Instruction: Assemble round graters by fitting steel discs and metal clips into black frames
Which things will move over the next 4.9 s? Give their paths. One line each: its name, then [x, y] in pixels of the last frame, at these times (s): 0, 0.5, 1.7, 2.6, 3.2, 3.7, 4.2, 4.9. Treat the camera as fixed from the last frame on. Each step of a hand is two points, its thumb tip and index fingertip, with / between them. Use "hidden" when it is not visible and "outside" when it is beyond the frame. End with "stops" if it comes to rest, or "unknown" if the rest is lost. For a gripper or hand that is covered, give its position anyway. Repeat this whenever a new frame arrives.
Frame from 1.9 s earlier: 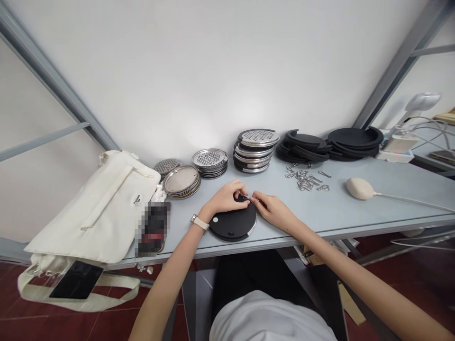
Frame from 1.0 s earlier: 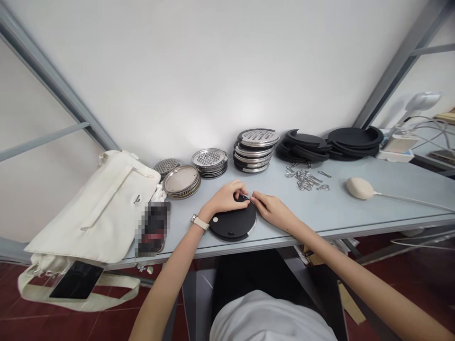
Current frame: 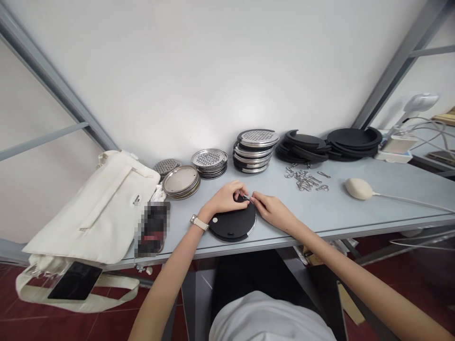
right hand: [253, 199]/[256, 206] [252, 199]/[253, 206] [254, 199]/[255, 206] [253, 200]/[252, 206] [252, 200]/[247, 203] [252, 200]/[248, 204] [253, 200]/[252, 207] [253, 200]/[252, 206]

